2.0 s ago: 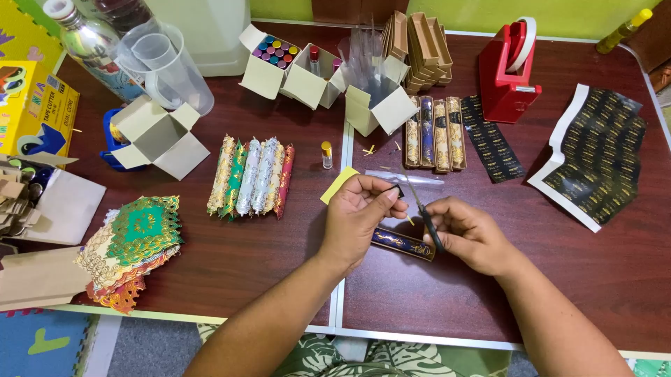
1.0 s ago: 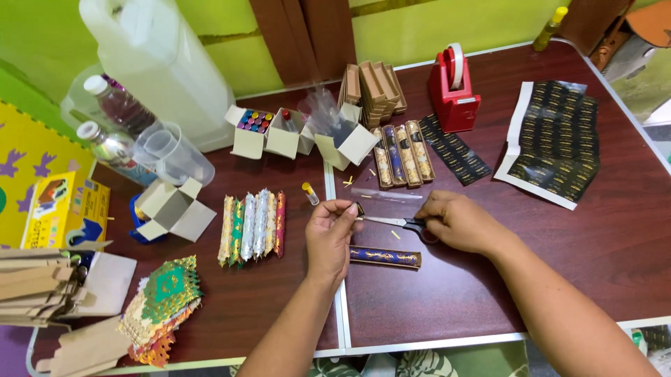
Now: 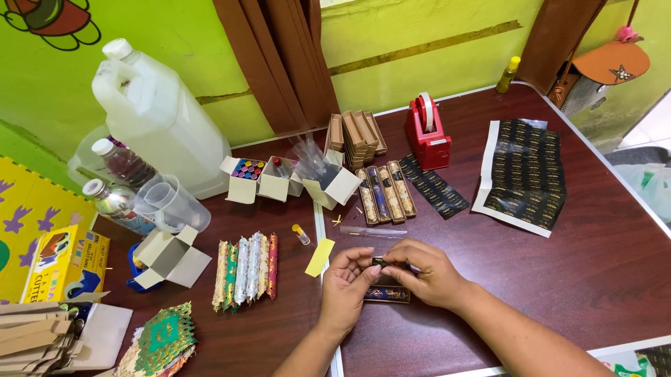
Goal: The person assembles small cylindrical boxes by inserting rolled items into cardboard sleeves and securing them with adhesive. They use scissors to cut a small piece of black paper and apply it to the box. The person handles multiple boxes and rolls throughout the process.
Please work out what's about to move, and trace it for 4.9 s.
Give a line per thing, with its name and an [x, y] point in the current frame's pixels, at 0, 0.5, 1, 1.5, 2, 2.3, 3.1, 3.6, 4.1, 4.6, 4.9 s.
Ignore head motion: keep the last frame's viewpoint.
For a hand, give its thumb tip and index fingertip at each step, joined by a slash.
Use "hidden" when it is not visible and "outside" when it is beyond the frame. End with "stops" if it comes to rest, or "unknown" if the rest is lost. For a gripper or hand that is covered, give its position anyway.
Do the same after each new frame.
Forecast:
small black sticker label: [379, 261] [384, 265] [383, 270] [380, 266] [377, 270] [378, 269] [360, 260] [365, 279] [373, 287] [378, 287] [378, 281]
cardboard box with blue and gold roll: [382, 294] [382, 294] [382, 294] [382, 294] [382, 294] [382, 294] [376, 293] [384, 295] [379, 308] [393, 308] [392, 308]
left hand: [379, 271]/[372, 252] [379, 272]/[380, 260] [376, 272]/[382, 267] [379, 275]/[379, 260] [371, 272]/[375, 265] [371, 274]/[378, 266] [352, 264]/[360, 257] [357, 282]/[365, 268] [366, 293]/[375, 282] [371, 292]/[379, 279] [372, 281]/[375, 279]
right hand: [386, 272]/[384, 260] [386, 274]/[387, 264] [386, 274]/[387, 270] [388, 272]/[385, 267] [384, 274]/[380, 269] [385, 274]/[382, 269] [388, 293]/[386, 272] [392, 307]/[372, 283] [389, 278]/[372, 267] [388, 272]/[371, 266] [383, 279]/[374, 275]

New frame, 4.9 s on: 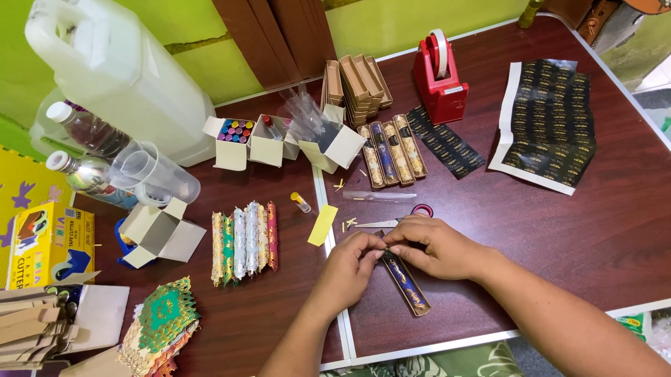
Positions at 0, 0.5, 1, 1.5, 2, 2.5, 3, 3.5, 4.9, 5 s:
left hand: [380, 252]/[384, 250] [381, 246]/[382, 244] [367, 254]/[385, 226] [369, 259]/[382, 225] [371, 259]/[385, 234] stops
right hand: [393, 251]/[382, 246] [393, 253]/[388, 246] [391, 253]/[388, 246] [393, 250]/[389, 245] [394, 261]/[391, 256] stops

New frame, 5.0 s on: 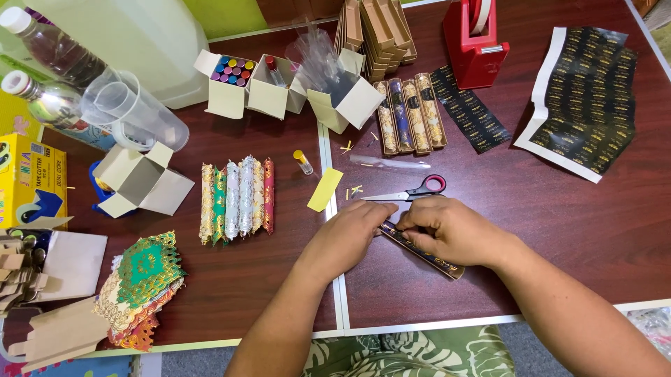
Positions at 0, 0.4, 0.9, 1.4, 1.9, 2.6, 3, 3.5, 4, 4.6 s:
cardboard box with blue and gold roll: [420, 251] [420, 251] [419, 251] [420, 250] [409, 236] [405, 234] [403, 232] [400, 231] [397, 217] [393, 210]
left hand: [375, 228]/[394, 210] [375, 229]/[393, 211] [377, 229]/[392, 211] [378, 230]/[391, 213] [378, 229]/[387, 217] [377, 229]/[387, 216] [377, 230]/[386, 217] [378, 230]/[385, 221] [362, 217]/[369, 207] [357, 212]/[365, 199]
right hand: [405, 235]/[402, 231] [402, 237]/[403, 231] [401, 241]/[406, 235] [407, 233]/[408, 226] [405, 236]/[406, 225] [403, 236]/[408, 230] [403, 238]/[410, 233] [402, 238]/[411, 234] [416, 213]/[419, 209] [426, 223]/[427, 216]

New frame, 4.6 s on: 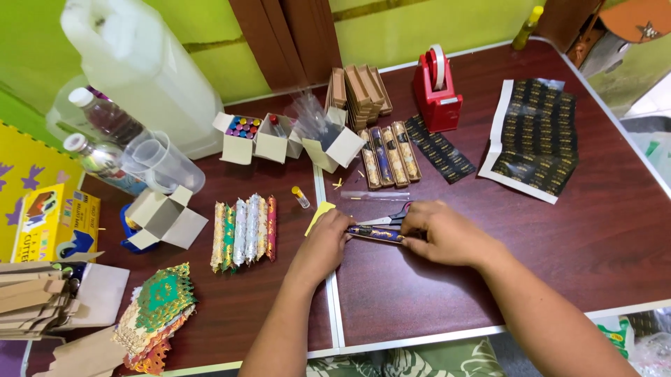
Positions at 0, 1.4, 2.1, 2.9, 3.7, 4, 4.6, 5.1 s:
left hand: [348, 239]/[355, 227] [353, 247]/[355, 231] [352, 247]/[353, 231] [356, 252]/[357, 232] [365, 240]/[366, 232] stops

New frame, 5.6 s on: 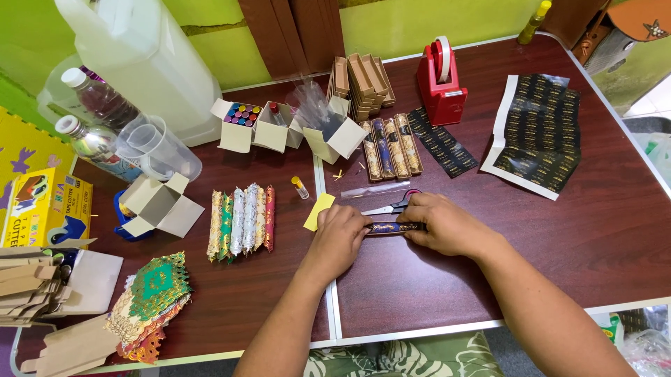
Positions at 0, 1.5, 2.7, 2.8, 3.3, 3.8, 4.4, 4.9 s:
left hand: [366, 232]/[369, 227] [355, 242]/[357, 221] [352, 238]/[353, 223] [351, 238]/[353, 222] [343, 238]/[344, 225] stops

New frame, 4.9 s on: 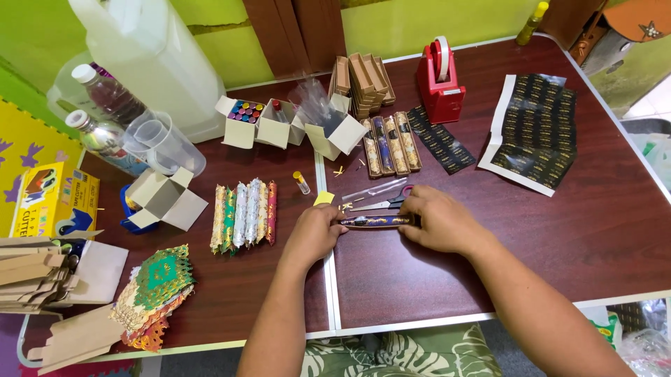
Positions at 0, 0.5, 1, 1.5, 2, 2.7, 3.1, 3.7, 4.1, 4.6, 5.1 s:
red-handled scissors: [386, 204] [386, 204] [386, 204] [386, 204] [386, 204] [386, 204] [386, 204] [386, 204] [373, 212] [351, 224] [359, 229]
cardboard box with blue and gold roll: [374, 222] [377, 225] [378, 217] [409, 166] [432, 149] [427, 146] [432, 149] [457, 188] [442, 205] [415, 219] [411, 217]
yellow backing paper slip: [323, 199] [323, 199] [323, 199] [323, 199] [323, 199] [323, 199] [323, 199] [312, 210] [305, 218] [296, 226] [303, 223]
left hand: [343, 231]/[345, 220] [346, 226]/[350, 215] [354, 227]/[347, 199] [347, 207]/[335, 187] [358, 219]/[349, 197] [358, 221]/[350, 202] [359, 222]/[350, 202] [356, 219]/[348, 202] [348, 214]/[348, 198] [346, 215]/[346, 212] [360, 214]/[359, 201]
right hand: [405, 231]/[405, 217] [397, 237]/[399, 226] [402, 231]/[403, 218] [429, 186]/[432, 176] [436, 167]/[448, 162] [429, 173]/[441, 156] [438, 176]/[447, 157] [493, 205]/[481, 197] [475, 212]/[464, 198] [447, 223]/[434, 207] [424, 204]/[429, 188]

